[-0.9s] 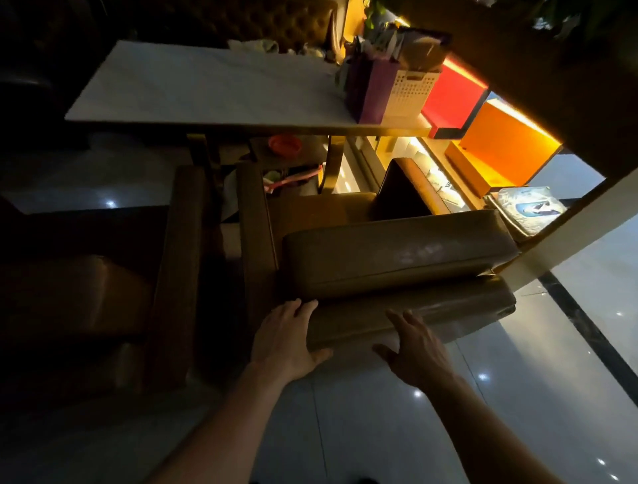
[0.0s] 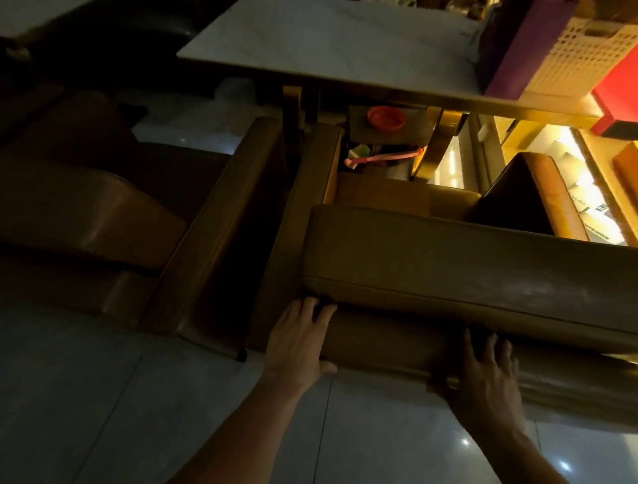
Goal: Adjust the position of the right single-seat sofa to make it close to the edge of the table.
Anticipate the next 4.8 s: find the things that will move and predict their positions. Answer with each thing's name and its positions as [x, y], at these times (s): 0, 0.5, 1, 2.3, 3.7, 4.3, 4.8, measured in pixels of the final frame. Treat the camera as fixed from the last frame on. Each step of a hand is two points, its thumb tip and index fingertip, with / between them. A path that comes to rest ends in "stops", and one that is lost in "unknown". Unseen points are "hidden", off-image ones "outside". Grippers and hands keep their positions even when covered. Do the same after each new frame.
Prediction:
brown leather single-seat sofa: [449, 279] [442, 276] [411, 282] [429, 299] [420, 279] [422, 277] [426, 279]
left hand: [340, 364]/[333, 301] [334, 356]/[333, 299] [296, 361]/[295, 297] [315, 393]/[303, 325] [316, 369]/[302, 310] [315, 367]/[304, 309] [310, 362]/[299, 304]
right hand: [425, 387]/[468, 329] [423, 391]/[464, 339] [382, 403]/[428, 347] [417, 468]/[433, 376] [406, 385]/[433, 335] [412, 410]/[436, 346] [401, 385]/[428, 337]

